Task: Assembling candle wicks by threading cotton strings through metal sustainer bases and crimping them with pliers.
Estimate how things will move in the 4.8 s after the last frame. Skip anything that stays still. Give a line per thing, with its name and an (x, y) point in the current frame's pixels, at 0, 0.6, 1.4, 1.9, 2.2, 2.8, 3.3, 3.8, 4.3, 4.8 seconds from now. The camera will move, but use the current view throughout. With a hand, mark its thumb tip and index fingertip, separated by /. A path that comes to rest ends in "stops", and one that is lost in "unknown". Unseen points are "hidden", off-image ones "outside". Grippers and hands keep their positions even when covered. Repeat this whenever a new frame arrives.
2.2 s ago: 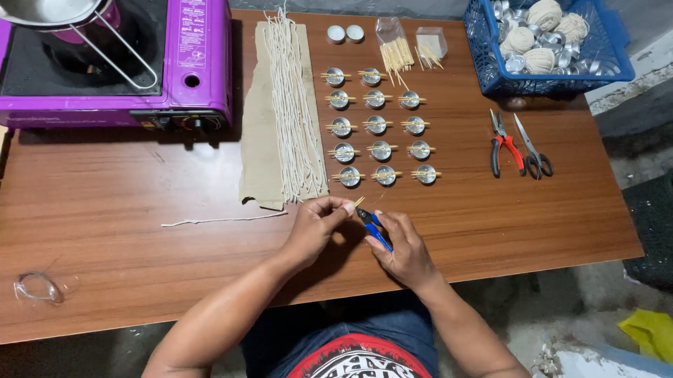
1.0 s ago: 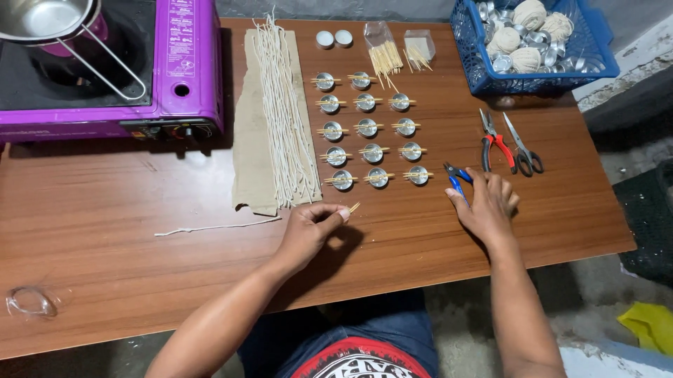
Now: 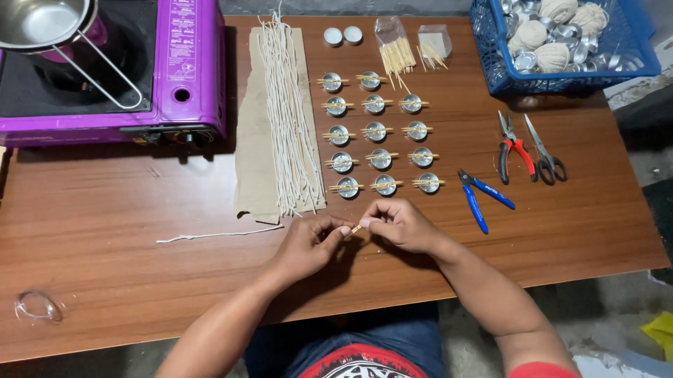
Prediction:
pair of wooden toothpicks: (354, 230) (352, 246) (354, 249) (352, 257) (361, 237) (362, 233) (359, 237) stops
left hand: (347, 233)/(354, 230) (354, 238)/(358, 233) (353, 247)/(348, 237) (351, 247)/(342, 227) (362, 250)/(355, 233) (357, 245)/(353, 237) (356, 244)/(344, 228) (362, 245)/(347, 229) (358, 243)/(344, 236) (356, 240)/(356, 250)
right hand: (363, 225)/(361, 225) (365, 235)/(363, 236) (360, 239)/(361, 241) (359, 243)/(361, 245) (366, 237)/(368, 238) (367, 230)/(369, 232) (363, 231)/(365, 235) (364, 234)/(367, 236) (362, 234)/(367, 235) (359, 237)/(363, 238)

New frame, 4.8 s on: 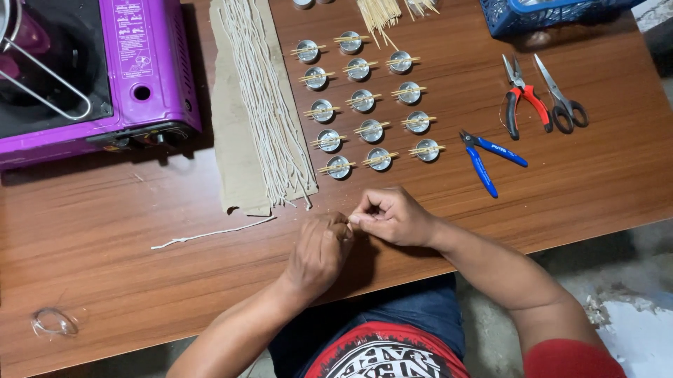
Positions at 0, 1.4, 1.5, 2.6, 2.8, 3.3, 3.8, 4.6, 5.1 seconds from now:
pair of wooden toothpicks: (349, 225) (347, 207) (346, 207) (350, 213) (350, 214) (347, 213) (348, 217) (348, 212) (351, 218)
left hand: (347, 225)/(348, 236) (340, 213)/(339, 209) (339, 214)/(339, 210) (342, 219)/(341, 214) (343, 219)/(341, 214) (345, 220)/(344, 216) (344, 217)/(347, 216) (340, 215)/(344, 214) (346, 223)/(352, 220)
right hand: (352, 221)/(357, 221) (357, 210)/(352, 206) (357, 210)/(351, 206) (354, 209)/(352, 212) (355, 209)/(351, 212) (353, 216)/(357, 216) (354, 228)/(360, 222) (355, 211)/(355, 217) (359, 217)/(361, 221)

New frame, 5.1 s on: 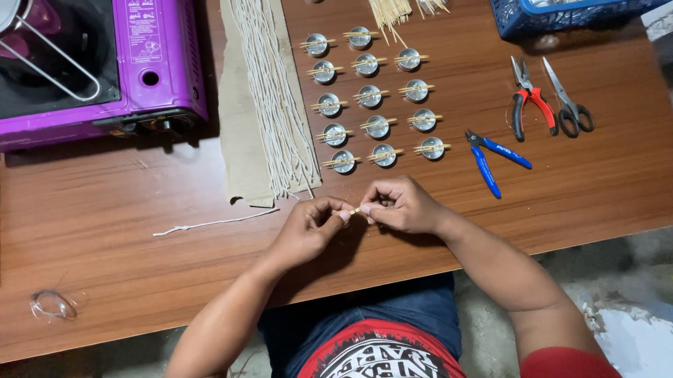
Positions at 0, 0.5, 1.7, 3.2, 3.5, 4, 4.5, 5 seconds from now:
pair of wooden toothpicks: (354, 211) (353, 207) (335, 187) (339, 195) stops
left hand: (350, 216)/(355, 214) (349, 211)/(348, 207) (325, 193)/(326, 191) (331, 200)/(332, 197) stops
right hand: (363, 211)/(364, 214) (358, 207)/(358, 208) (566, 101)/(568, 94) (609, 115)/(602, 111) (600, 112)/(613, 104) (664, 97)/(656, 81) (600, 115)/(600, 113) (519, 110)/(523, 109)

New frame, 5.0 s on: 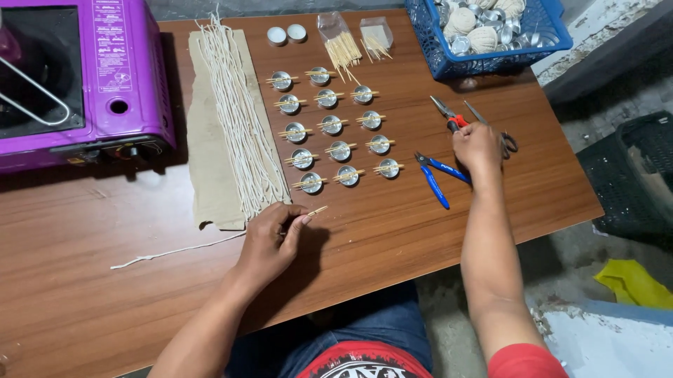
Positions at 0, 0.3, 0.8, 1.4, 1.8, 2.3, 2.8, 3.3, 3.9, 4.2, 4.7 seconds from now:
pair of wooden toothpicks: (314, 212) (315, 212) (315, 212) (316, 212) (317, 212) (312, 208) (295, 198) (291, 195) (293, 194) stops
red and black long-nose pliers: (456, 122) (459, 108) (481, 103) (484, 105) (470, 103) (481, 96) (399, 134) (335, 202) stops
left hand: (308, 216)/(308, 214) (308, 215)/(309, 214) (308, 216)/(309, 214) (309, 215)/(309, 213) (309, 216)/(309, 214) (303, 213)/(304, 210) (291, 202)/(293, 198) (288, 201)/(290, 197) (294, 199)/(297, 194) stops
right hand: (456, 136)/(459, 135) (485, 115)/(477, 114) (487, 112)/(481, 125) (496, 110)/(480, 115) (471, 122)/(481, 119) (483, 108)/(488, 116) (392, 160)/(382, 146) (339, 226)/(353, 215) (336, 225)/(348, 218) (335, 226)/(347, 219) (339, 219)/(350, 220)

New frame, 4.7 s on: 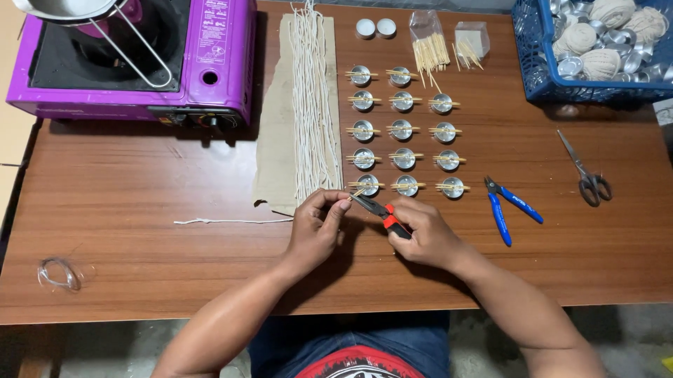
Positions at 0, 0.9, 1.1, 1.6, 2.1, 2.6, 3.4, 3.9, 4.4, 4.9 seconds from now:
pair of wooden toothpicks: (354, 195) (356, 199) (358, 200) (365, 220) (367, 228) (366, 230) (367, 229) (365, 215) (359, 202) (357, 202)
red and black long-nose pliers: (389, 215) (392, 218) (393, 213) (398, 220) (397, 226) (397, 227) (396, 227) (396, 220) (392, 217) (391, 215)
left hand: (352, 201)/(354, 197) (355, 208)/(357, 204) (354, 206)/(357, 203) (360, 223)/(361, 224) (363, 231)/(365, 232) (362, 233)/(364, 233) (361, 233)/(364, 232) (359, 221)/(363, 221) (354, 206)/(356, 203) (353, 203)/(353, 200)

